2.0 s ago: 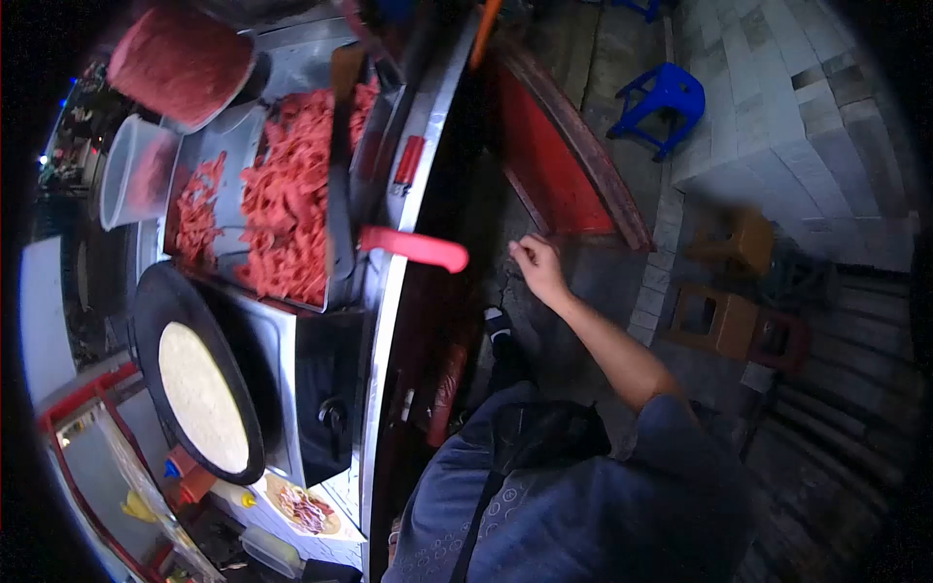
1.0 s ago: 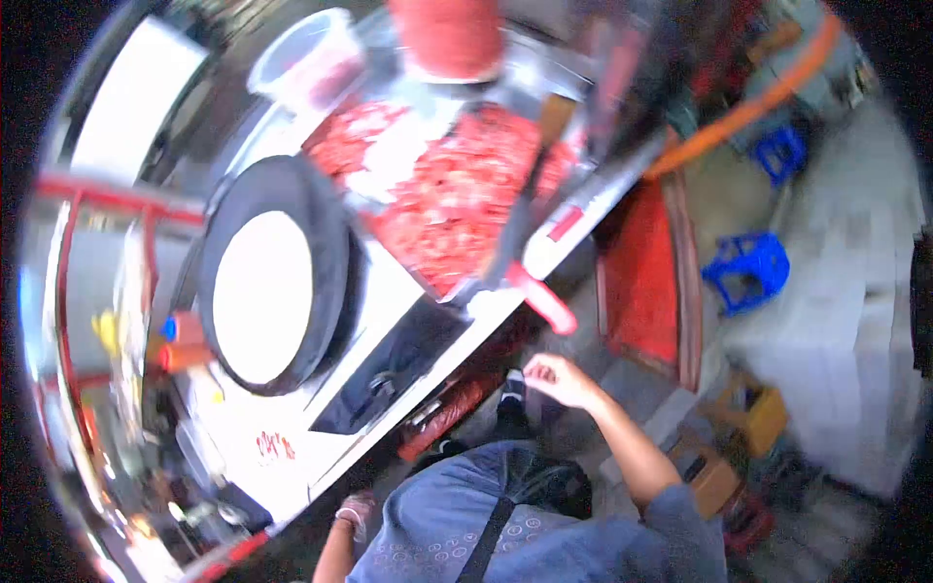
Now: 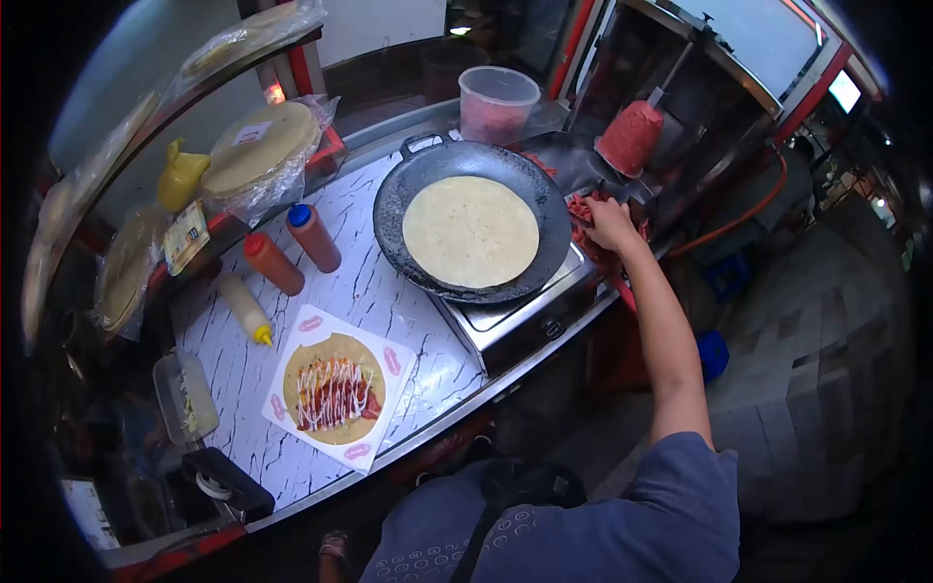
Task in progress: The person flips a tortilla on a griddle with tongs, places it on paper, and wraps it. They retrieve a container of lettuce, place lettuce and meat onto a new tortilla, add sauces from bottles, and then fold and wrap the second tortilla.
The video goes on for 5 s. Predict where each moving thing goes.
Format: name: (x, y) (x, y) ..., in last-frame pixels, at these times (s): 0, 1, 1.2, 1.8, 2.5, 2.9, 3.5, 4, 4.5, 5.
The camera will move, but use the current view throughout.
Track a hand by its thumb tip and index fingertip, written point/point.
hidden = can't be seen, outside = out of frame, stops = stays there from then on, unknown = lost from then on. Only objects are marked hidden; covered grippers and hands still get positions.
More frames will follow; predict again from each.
metal tongs: (583, 219) (544, 180) (551, 115) (526, 226) (604, 276) (608, 231) hidden hidden hidden hidden
plain tortilla: (471, 232) (471, 189) (495, 171) (463, 215) stops
tortilla filled with meat and sauces: (334, 389) (334, 389) (334, 389) (334, 389) (334, 389) (334, 389) (330, 390) (327, 384) (332, 391) (345, 421)
printed wrapping paper: (338, 389) (338, 389) (338, 389) (338, 389) (338, 389) (338, 389) (338, 389) (345, 384) (332, 409) (337, 383)
left hand: (350, 541)/(344, 534) (401, 507)/(400, 503) (384, 512)/(385, 507) (312, 479)/(323, 479) (261, 418)/(264, 415) (276, 412)/(285, 411) (298, 418)/(297, 406) (308, 407)/(308, 396) (318, 392)/(314, 382) (332, 431)/(330, 415)
right hand: (587, 228)/(585, 198) (560, 178)/(548, 158) (582, 147)/(580, 125) (560, 243)/(556, 223) (642, 276)/(619, 245) (615, 236)/(621, 225) (412, 351)/(398, 338) (320, 317)/(335, 310) (311, 363)/(320, 357) (368, 470)/(359, 462)

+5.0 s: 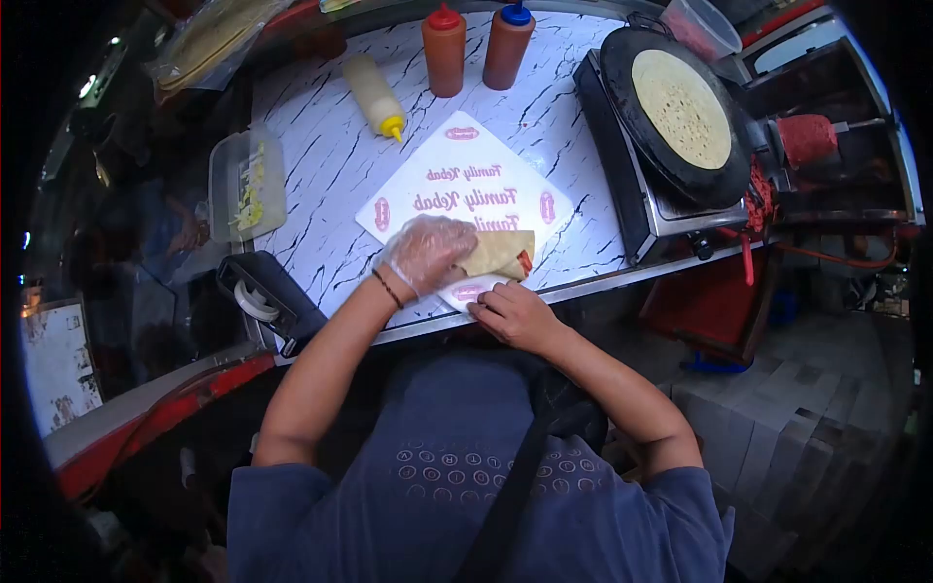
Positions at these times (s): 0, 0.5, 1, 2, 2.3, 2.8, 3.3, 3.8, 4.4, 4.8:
tortilla filled with meat and sauces: (481, 254) (465, 253) (470, 234) hidden hidden hidden hidden hidden hidden hidden
printed wrapping paper: (465, 208) (462, 208) (467, 206) (455, 188) (451, 198) (446, 191) (440, 162) (465, 161) (468, 142) (473, 190)
left hand: (458, 261)/(465, 240) (433, 285)/(449, 263) (449, 223)/(450, 218) (434, 184)/(424, 174) (406, 218)/(401, 227) (412, 204)/(425, 185) (408, 174)/(403, 166) (435, 162)/(442, 148) (459, 156)/(453, 130) (486, 229)/(483, 219)
right hand: (480, 319)/(477, 306) (474, 290)/(485, 285) (488, 218)/(492, 220) (465, 205)/(465, 194) (459, 208)/(452, 187) (463, 203)/(447, 182) (457, 161)/(452, 147) (511, 215)/(500, 191) (515, 193)/(504, 154) (479, 202)/(502, 174)

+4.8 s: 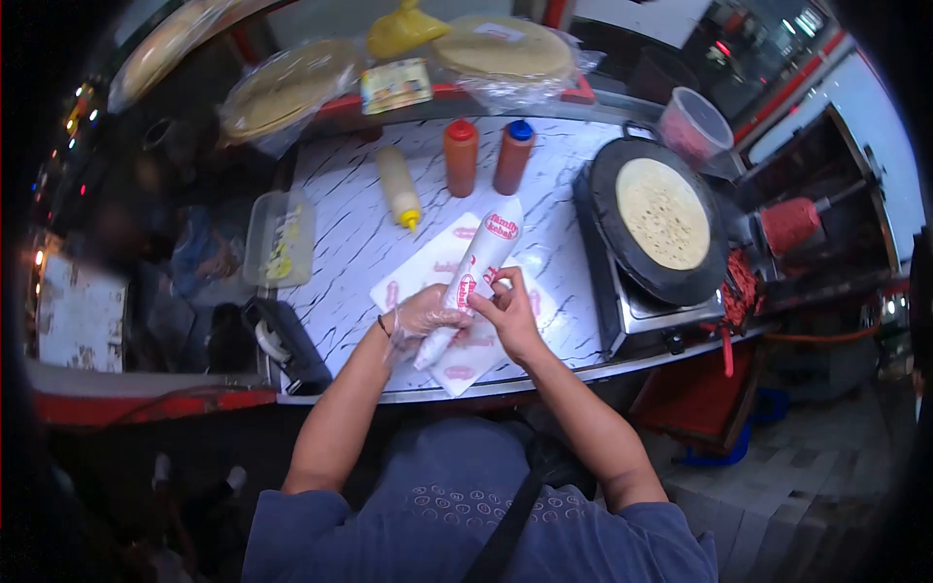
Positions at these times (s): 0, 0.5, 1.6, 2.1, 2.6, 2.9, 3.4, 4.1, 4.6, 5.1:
printed wrapping paper: (469, 284) (283, 356) (408, 300) (495, 264) (474, 292) (462, 293) (455, 290) (449, 295) (458, 292) (457, 289)
left hand: (473, 318)/(473, 310) (314, 394)/(318, 374) (401, 334)/(424, 329) (494, 279)/(480, 237) (444, 316)/(447, 310) (443, 331)/(435, 338) (441, 342)/(429, 331) (476, 371)/(465, 326) stops
right hand: (469, 295)/(492, 274) (318, 386)/(313, 376) (421, 317)/(444, 307) (483, 288)/(490, 246) (487, 323)/(482, 299) (477, 334)/(482, 343) (450, 316)/(451, 290) (287, 378)/(292, 380) (394, 334)/(393, 328) (446, 298)/(461, 288)

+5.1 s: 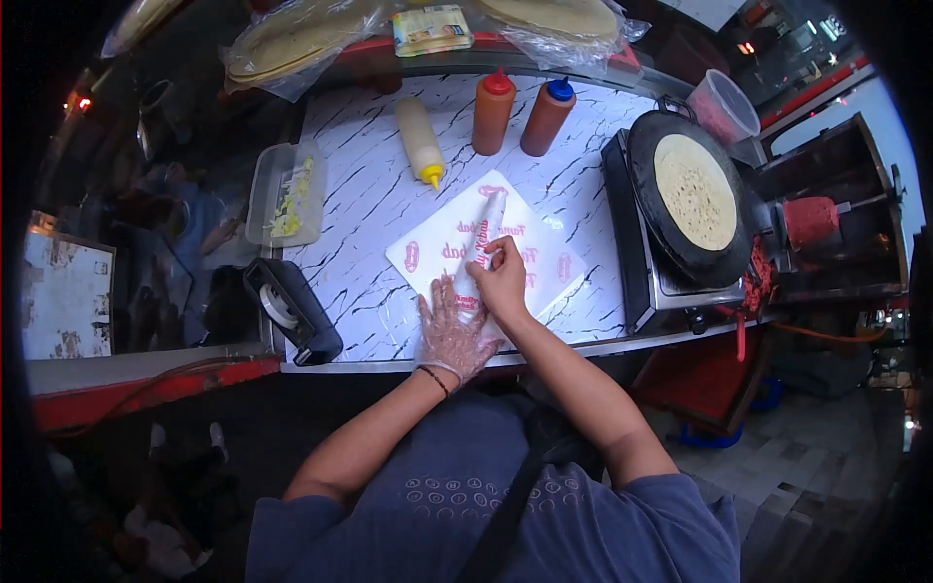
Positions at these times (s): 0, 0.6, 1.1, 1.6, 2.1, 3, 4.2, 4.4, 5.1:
metal tongs: hidden (767, 263) (786, 256) (774, 199) (749, 239) (551, 247) (562, 262) (741, 251) (752, 255)
plain tortilla: (695, 192) (695, 192) (695, 192) (710, 176) (699, 193) stops
printed wrapping paper: (483, 252) (486, 238) (347, 222) (347, 244) stops
left hand: (499, 335)/(486, 290) (499, 253)/(484, 203) (372, 228)/(351, 205) (489, 257)/(476, 229) (490, 258)/(477, 231) (474, 305)/(476, 274) (480, 291)/(478, 276) (476, 276)/(470, 266) (475, 249)/(466, 249)
right hand: (470, 261)/(487, 251) (764, 269)/(773, 260) (789, 270)/(793, 253) (799, 220)/(799, 204) (770, 269)/(769, 249) (579, 291)/(588, 266) (599, 297)/(610, 276) (736, 291)/(746, 278) (760, 282)/(764, 271)

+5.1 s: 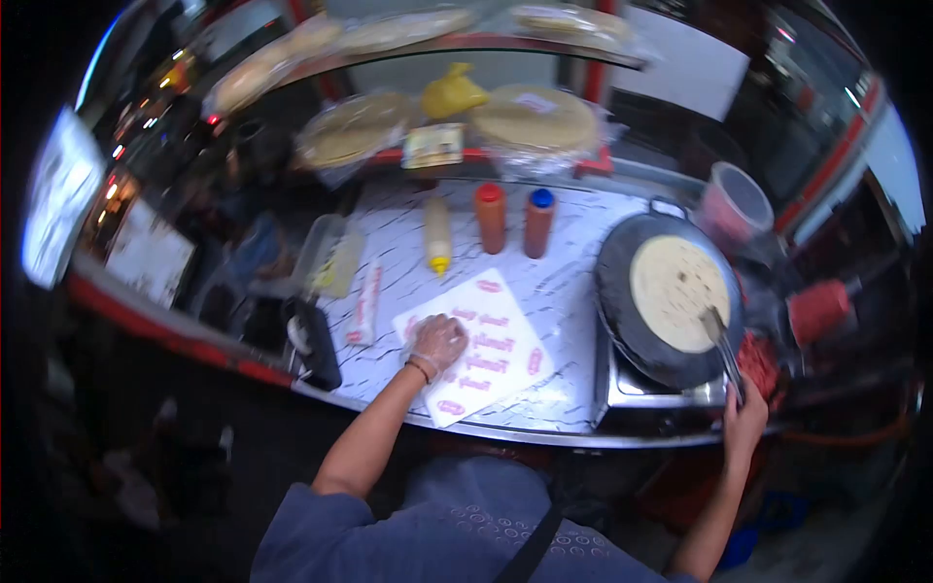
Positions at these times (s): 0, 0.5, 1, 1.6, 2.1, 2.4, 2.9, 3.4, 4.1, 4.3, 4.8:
metal tongs: (725, 353) (509, 381) (489, 378) stops
clear rectangular lettuce container: (329, 257) (329, 259) (372, 259) (661, 526) (689, 509) (690, 511) (694, 506) (696, 494) (703, 442) stops
green plastic basket: hidden hidden hidden hidden hidden hidden hidden (682, 413) (719, 417) (713, 413) (722, 416)
left hand: (460, 330)/(454, 329) (334, 293)/(327, 291) (354, 322)/(343, 316) (649, 514)/(659, 506) (698, 414)/(692, 406) (697, 388)/(692, 378) (695, 378)/(693, 366) (668, 402)/(674, 387) (703, 427)/(714, 419) (691, 428)/(709, 423) (707, 435)/(712, 423)
right hand: (734, 381)/(742, 369) (525, 397)/(529, 373) (618, 490)/(624, 480) (672, 530)/(678, 506) (679, 523)/(699, 515) (677, 532)/(697, 522) (683, 525)/(697, 517) (694, 502)/(704, 500) (705, 452)/(713, 449) (704, 448)/(710, 446) (707, 443)/(713, 439)

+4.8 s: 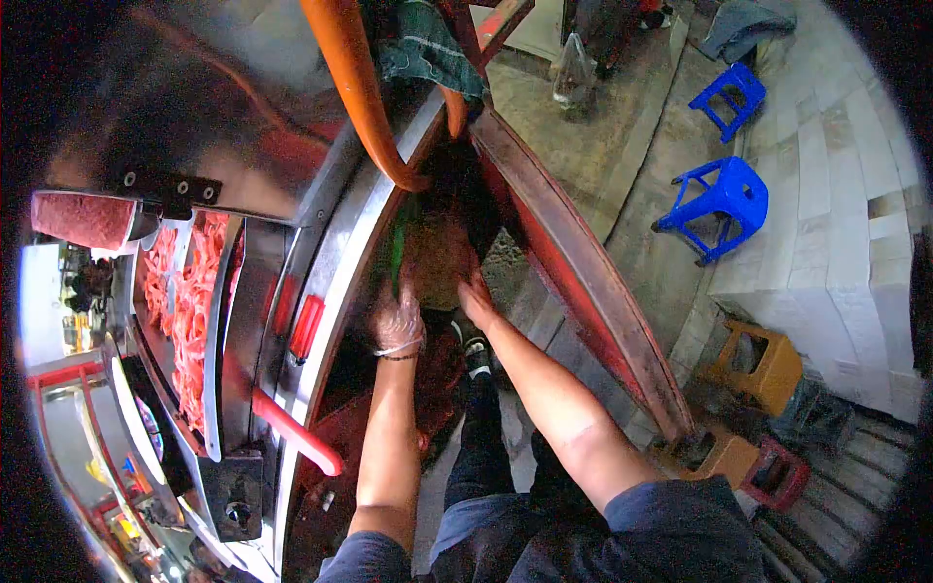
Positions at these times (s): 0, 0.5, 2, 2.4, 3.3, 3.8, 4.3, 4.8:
clear rectangular lettuce container: (440, 262) (445, 269) (483, 396) (374, 581) (186, 531) (200, 519) stops
left hand: (412, 286)/(397, 268) (395, 291)/(379, 268) (427, 372)/(430, 353) (369, 576)/(358, 561) (180, 537)/(181, 533) (201, 518)/(199, 512) (195, 536)/(192, 528) (194, 510)/(190, 502)
right hand: (451, 267)/(465, 240) (468, 275)/(478, 248) (515, 411)/(508, 358) outside/(357, 561) outside/(239, 565) (241, 580)/(229, 559) (247, 576)/(236, 556) (256, 577)/(246, 557)

